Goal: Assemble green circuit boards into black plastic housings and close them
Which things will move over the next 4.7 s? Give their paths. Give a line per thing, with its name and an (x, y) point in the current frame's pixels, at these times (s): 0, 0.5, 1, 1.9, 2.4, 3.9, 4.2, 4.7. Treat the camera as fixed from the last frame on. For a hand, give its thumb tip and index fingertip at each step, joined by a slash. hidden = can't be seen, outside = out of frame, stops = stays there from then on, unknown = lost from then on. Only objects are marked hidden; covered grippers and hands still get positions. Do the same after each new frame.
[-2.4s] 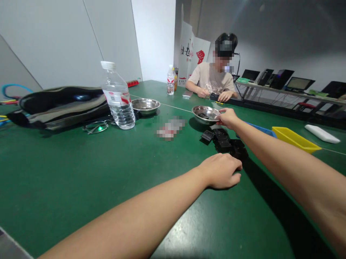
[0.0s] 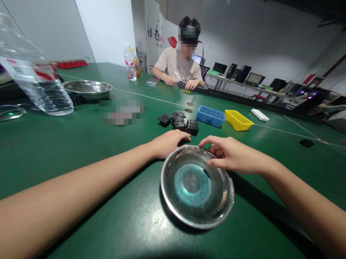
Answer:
steel bowl: (197, 186) (163, 99) (161, 103) (172, 105) stops
blue plastic bin: (211, 117) (211, 117) (211, 117) (211, 115) (199, 116) (198, 120) (194, 119) (195, 116)
green circuit board: hidden hidden hidden hidden (201, 125) (184, 167) stops
left hand: (191, 150)/(191, 143) (187, 148)/(190, 144) (187, 149)/(191, 145) (187, 147)/(190, 144) (188, 125)/(189, 127) (187, 126)/(186, 132) (178, 122)/(186, 125) (172, 115)/(185, 123)
right hand: (209, 162)/(200, 151) (185, 106)/(185, 101) (178, 104)/(178, 101) (223, 119)/(222, 112) (216, 113)/(207, 100) (188, 160)/(177, 160) (208, 116)/(203, 117) (207, 121)/(209, 120)

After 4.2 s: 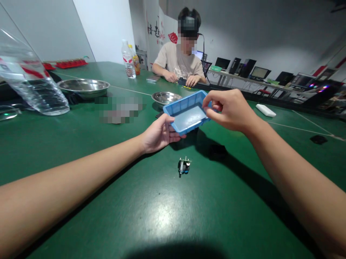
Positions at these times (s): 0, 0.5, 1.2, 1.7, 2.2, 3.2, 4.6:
blue plastic bin: (187, 113) (189, 110) (211, 112) stops
yellow plastic bin: (243, 115) (243, 115) (243, 115) (242, 114) (243, 90) (189, 108) (192, 111)
flat black cover plate: hidden hidden hidden hidden hidden (188, 122) (217, 140)
left hand: (175, 118)/(184, 122) (168, 111)/(183, 120) (172, 113)/(184, 125) (173, 114)/(184, 125) (173, 115)/(183, 125) (187, 125)/(187, 124) (186, 124)/(186, 125)
right hand: (207, 112)/(202, 113) (207, 117)/(209, 115) (221, 119)/(221, 114) (237, 123)/(236, 122) (247, 103)/(245, 101) (210, 97)/(199, 91) (219, 135)/(212, 138)

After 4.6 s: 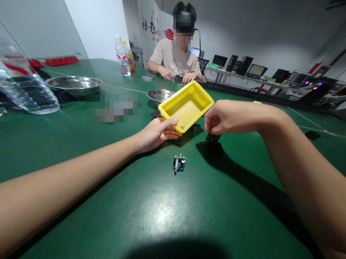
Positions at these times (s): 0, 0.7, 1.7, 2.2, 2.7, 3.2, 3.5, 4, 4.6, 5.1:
green circuit board: (179, 164) (179, 164) (179, 164) (179, 164) (179, 164) (180, 155) (183, 152) (185, 148) (186, 143) (185, 143)
yellow plastic bin: (186, 107) (186, 107) (233, 90) (240, 113) (244, 114) stops
flat black cover plate: (212, 137) hidden hidden hidden hidden hidden hidden (196, 159) stops
left hand: (181, 121)/(182, 123) (181, 121)/(182, 123) (175, 113)/(181, 127) (177, 116)/(181, 127) (188, 136)/(184, 139) (191, 167)/(186, 157) (192, 163)/(183, 152) (191, 157)/(188, 146) (187, 151)/(192, 141) (185, 149)/(191, 139)
right hand: (214, 132)/(207, 135) (212, 139)/(209, 142) (241, 98)/(241, 98) (250, 119)/(250, 118) (238, 125)/(238, 120) (215, 154)/(213, 144) (217, 153)/(212, 145) (217, 155)/(210, 144) (211, 152)/(212, 143) (210, 152)/(208, 139)

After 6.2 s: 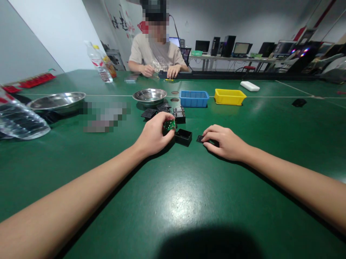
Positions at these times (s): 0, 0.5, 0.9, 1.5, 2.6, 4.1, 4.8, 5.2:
black SPD plastic housing: (183, 137) (183, 139) (184, 140) (193, 150) hidden (189, 147) (189, 145) (186, 144)
green circuit board: (170, 125) (176, 127) (178, 126) (176, 125) (191, 140) (205, 141) (202, 143) (200, 142)
flat black cover plate: (202, 140) (203, 137) (204, 135) (206, 132) hidden hidden hidden hidden
left hand: (172, 130)/(174, 121) (182, 131)/(181, 122) (183, 130)/(181, 123) (181, 123)/(178, 122) (199, 153)/(188, 136) (190, 153)/(189, 144) (187, 152)/(188, 142) (186, 152)/(186, 138)
right hand: (205, 144)/(202, 145) (198, 156)/(186, 143) (197, 156)/(187, 144) (199, 156)/(198, 150) (198, 148)/(194, 137) (206, 135)/(204, 136) (204, 139)/(201, 139) (202, 145)/(196, 142)

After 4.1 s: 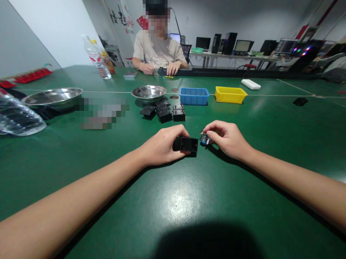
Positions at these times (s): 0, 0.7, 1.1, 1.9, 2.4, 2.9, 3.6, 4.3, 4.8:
black SPD plastic housing: (189, 145) (188, 143) (185, 142) (188, 140) (186, 136) (183, 136) (183, 135) (185, 144) (183, 141)
green circuit board: (205, 139) (201, 141) (200, 140) (202, 140) (201, 138) (198, 139) (201, 136) (196, 142) (194, 142)
left hand: (189, 151)/(188, 142) (187, 150)/(188, 140) (185, 150)/(185, 136) (183, 144)/(185, 135) (183, 144)/(184, 132) (185, 143)/(185, 132) (182, 141)/(185, 131) (188, 147)/(194, 137) (188, 147)/(189, 136)
right hand: (206, 133)/(204, 134) (204, 137)/(201, 137) (202, 143)/(195, 140) (200, 146)/(198, 139) (200, 146)/(198, 139) (200, 146)/(197, 139) (203, 141)/(201, 136) (197, 149)/(198, 143) (199, 151)/(198, 143)

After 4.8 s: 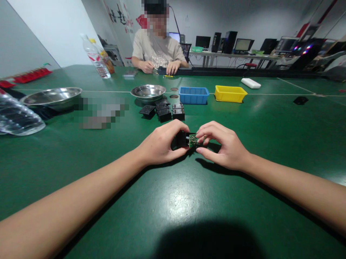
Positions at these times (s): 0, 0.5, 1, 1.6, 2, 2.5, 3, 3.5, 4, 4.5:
black SPD plastic housing: (183, 140) (186, 141) (187, 142) (186, 143) (183, 144) (186, 141) (188, 144) (188, 147) (189, 151) (189, 151)
left hand: (187, 146)/(188, 135) (189, 148)/(188, 137) (190, 150)/(189, 138) (189, 150)/(191, 139) (187, 152)/(188, 138) (192, 149)/(187, 138) (192, 151)/(194, 138) (193, 152)/(195, 139) (193, 158)/(195, 142) (194, 157)/(195, 141)

